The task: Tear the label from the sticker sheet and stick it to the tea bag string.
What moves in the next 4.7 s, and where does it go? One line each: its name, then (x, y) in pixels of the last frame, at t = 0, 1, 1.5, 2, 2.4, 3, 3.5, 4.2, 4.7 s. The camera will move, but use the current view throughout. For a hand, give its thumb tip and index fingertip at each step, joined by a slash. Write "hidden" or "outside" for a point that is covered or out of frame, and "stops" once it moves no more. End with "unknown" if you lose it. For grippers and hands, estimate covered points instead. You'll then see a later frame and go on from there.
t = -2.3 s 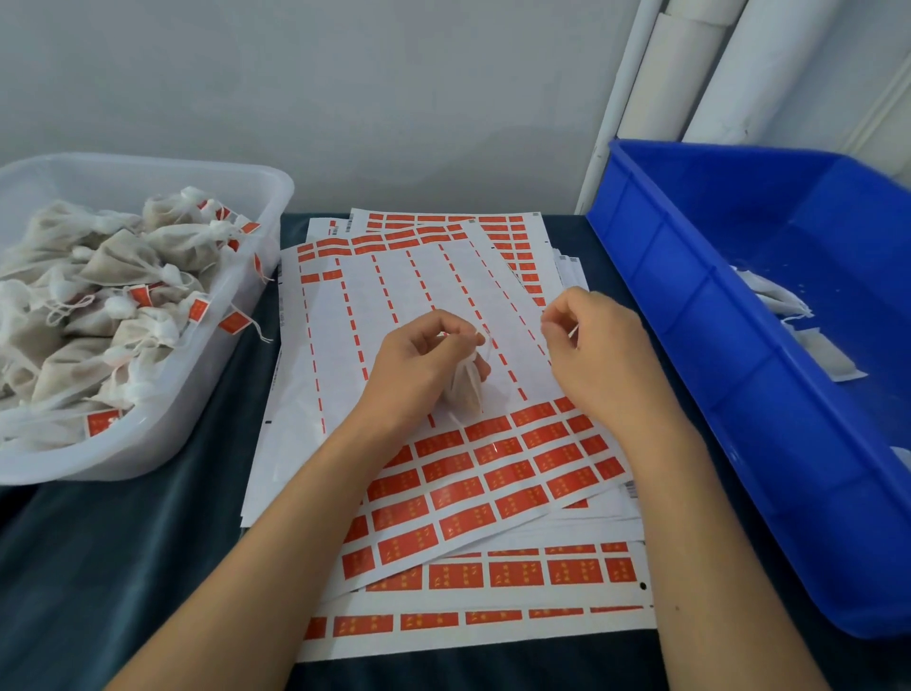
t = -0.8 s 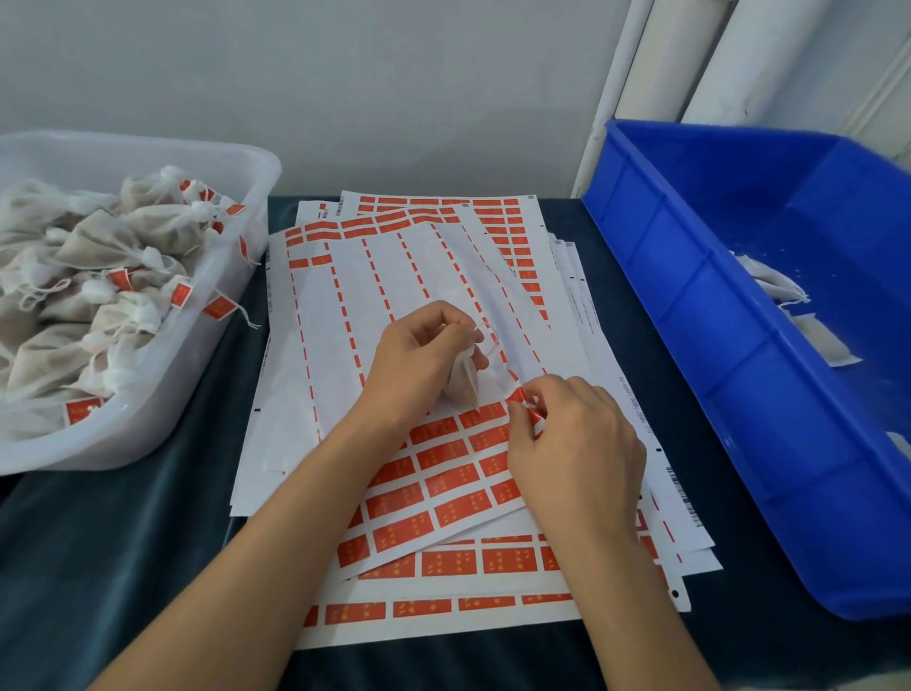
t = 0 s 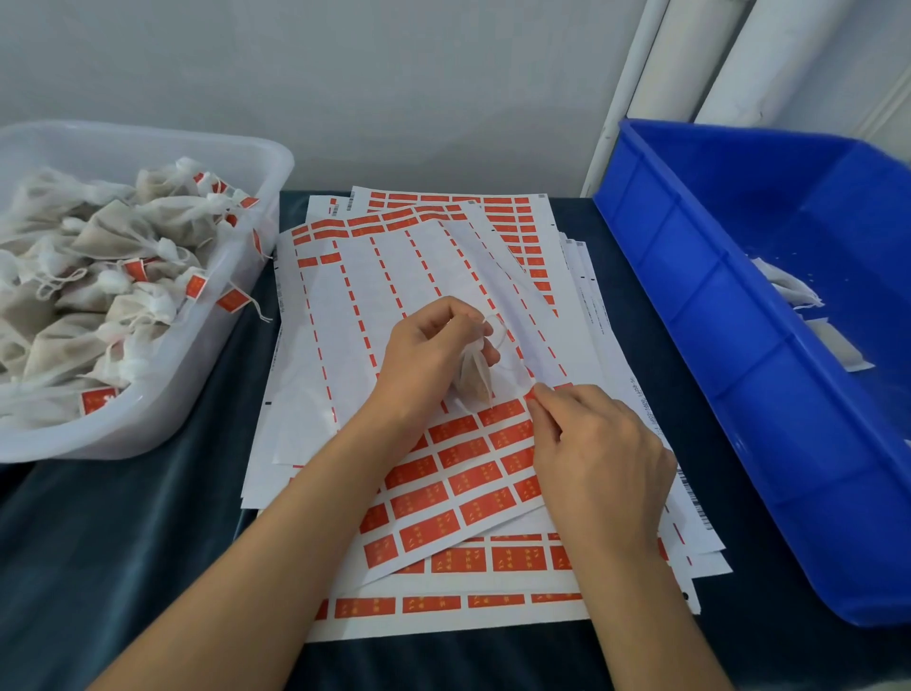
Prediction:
right hand: (529, 418)/(545, 397) (531, 414)/(553, 393) (526, 417)/(542, 398) (528, 422)/(544, 401) (529, 420)/(549, 400) (554, 391)/(572, 377) (537, 387)/(566, 377) (536, 385)/(547, 395) (544, 376)/(553, 392)

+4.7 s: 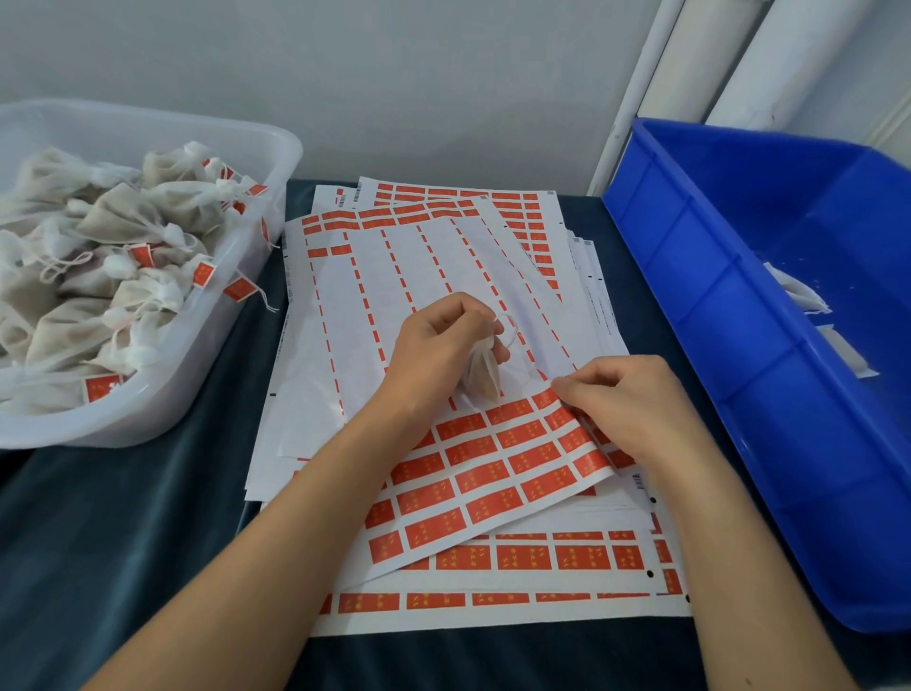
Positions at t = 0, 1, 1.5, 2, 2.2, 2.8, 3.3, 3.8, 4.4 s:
white mesh tea bag with string: (481, 373) (481, 372) (484, 374) (486, 375) (486, 377) (478, 383) (478, 390) (475, 401) hidden
red sticker label: hidden hidden hidden (588, 379) (615, 349) (586, 302) (565, 326) (538, 328) (538, 336)
left hand: (482, 312)/(500, 327) (483, 310)/(503, 325) (484, 313)/(503, 330) (493, 311)/(509, 332) (497, 306)/(510, 328) (496, 308)/(511, 328) (502, 311)/(519, 332) (511, 317)/(530, 339) (514, 324)/(531, 344)
right hand: (551, 376)/(559, 391) (556, 377)/(563, 392) (550, 382)/(557, 391) (594, 368)/(590, 386) (632, 340)/(620, 351) (579, 322)/(584, 302) (561, 320)/(548, 329) (541, 321)/(531, 328) (538, 330)/(528, 340)

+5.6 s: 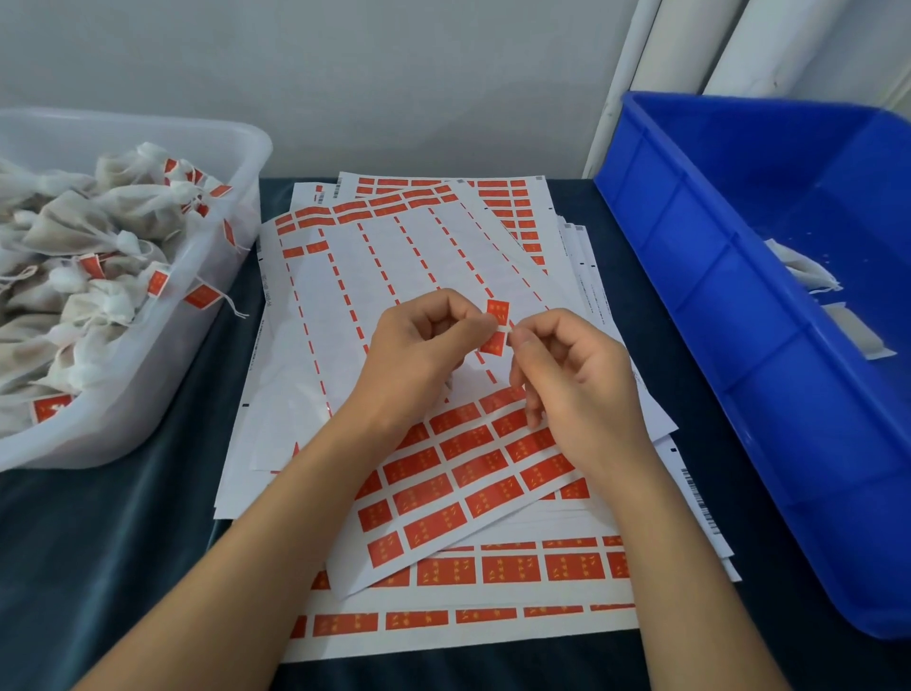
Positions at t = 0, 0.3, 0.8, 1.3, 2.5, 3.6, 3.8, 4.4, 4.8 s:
red sticker label: (495, 328) (495, 328) (501, 331) (512, 345) (502, 357) (499, 360) (497, 357) (500, 355) (508, 353)
left hand: (488, 311)/(494, 337) (487, 312)/(496, 334) (493, 314)/(505, 334) (495, 335)/(487, 331) stops
right hand: (518, 332)/(508, 343) (518, 332)/(507, 344) (517, 328)/(509, 330) (521, 335)/(516, 352) (524, 327)/(519, 331) (522, 329)/(517, 336) (513, 335)/(512, 330) (517, 345)/(514, 317) (517, 337)/(516, 319)

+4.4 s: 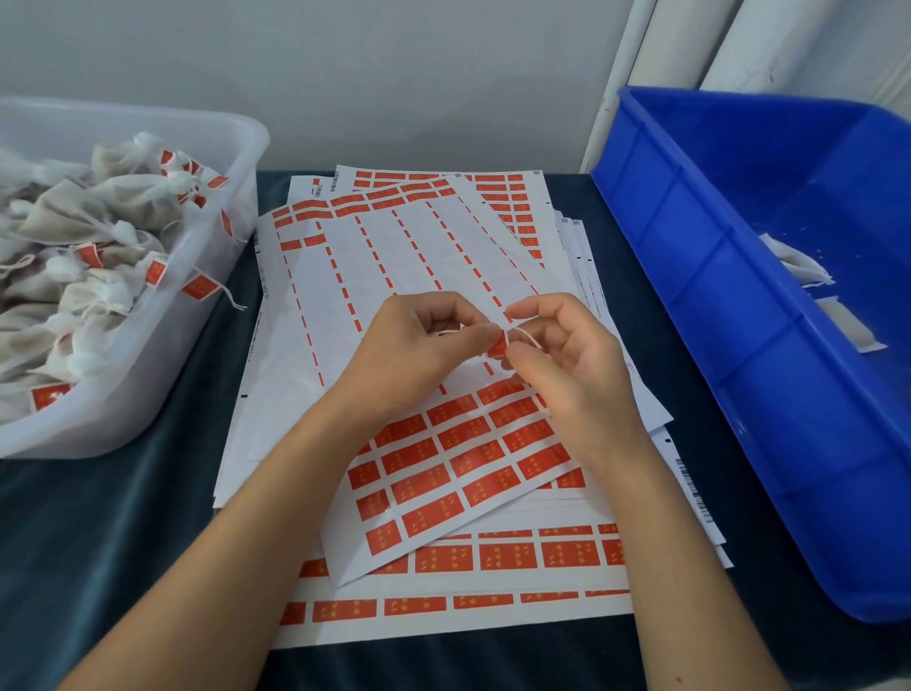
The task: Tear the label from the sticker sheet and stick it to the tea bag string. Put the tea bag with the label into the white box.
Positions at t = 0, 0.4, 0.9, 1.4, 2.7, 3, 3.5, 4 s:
red sticker label: (498, 345) (505, 342) (510, 353) (501, 349) hidden hidden (137, 184) (137, 184)
left hand: (495, 321)/(501, 340) (493, 324)/(499, 340) (499, 332)/(503, 348) (499, 335)/(502, 352) (72, 166)/(82, 142) (82, 185)/(58, 97) (464, 294)/(469, 261) (527, 385)/(518, 357)
right hand: (515, 336)/(512, 308) (514, 328)/(514, 310) (520, 329)/(512, 341) (512, 329)/(509, 337) (347, 457)/(368, 359) (341, 452)/(359, 362) (419, 365)/(433, 330) (666, 156)/(663, 156)

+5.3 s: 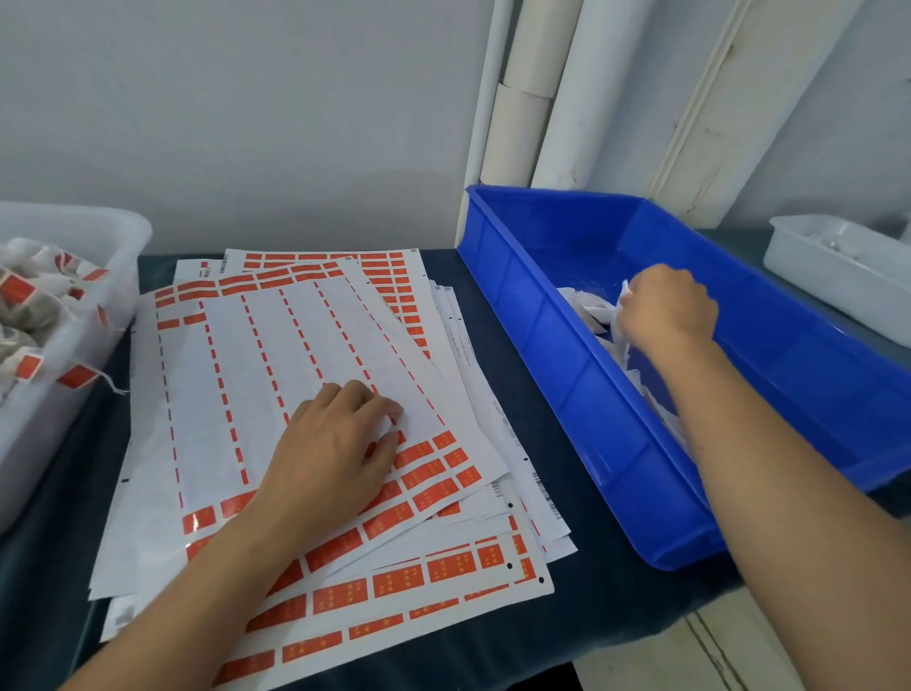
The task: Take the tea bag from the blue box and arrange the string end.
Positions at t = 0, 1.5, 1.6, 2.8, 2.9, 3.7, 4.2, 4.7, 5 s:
white mesh tea bag with string: (623, 325) (365, 381) (369, 377) (351, 405) (350, 409) (339, 377) (354, 402) (359, 398) (344, 389)
left hand: (401, 428)/(400, 402) (373, 370)/(385, 411) (374, 370)/(384, 413) (365, 378)/(374, 395) (361, 377)/(374, 392) (339, 349)/(366, 344) (380, 391)/(385, 408) (374, 378)/(379, 389) (360, 368)/(367, 378)
right hand: (645, 297)/(646, 305) (417, 270)/(403, 293) (422, 266)/(410, 290) (364, 356)/(344, 337) (364, 360)/(355, 355) (376, 382)/(377, 381) (372, 378)/(370, 385) (378, 380)/(373, 387) (368, 387)/(366, 393)

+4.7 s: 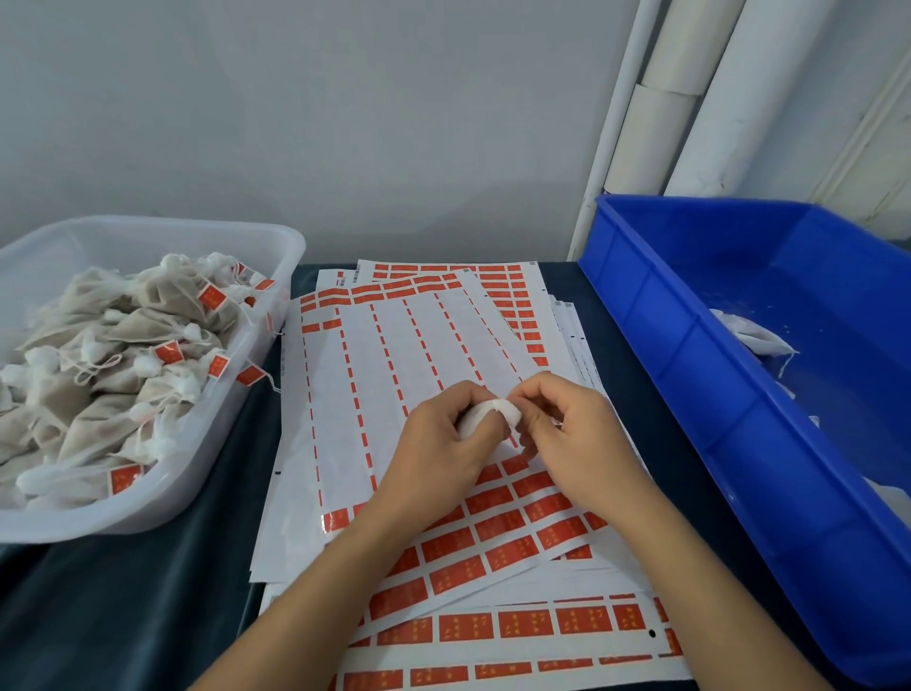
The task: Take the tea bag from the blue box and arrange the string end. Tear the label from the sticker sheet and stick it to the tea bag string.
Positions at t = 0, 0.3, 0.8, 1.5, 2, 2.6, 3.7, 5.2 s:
white mesh tea bag with string: (491, 420) (476, 409) (472, 416) (480, 416) (482, 417) (492, 434) (459, 432) (451, 418)
left hand: (507, 401)/(511, 413) (492, 388)/(499, 400) (494, 404)/(501, 415) (489, 391)/(511, 422) (495, 395)/(511, 428) (508, 403)/(528, 423) (467, 378)/(478, 388) (455, 369)/(465, 372)
right hand: (509, 402)/(505, 409) (499, 409)/(496, 415) (497, 403)/(494, 392) (502, 419)/(502, 399) (502, 423)/(507, 411) (554, 400)/(565, 399) (501, 428)/(524, 406) (480, 450)/(497, 469)

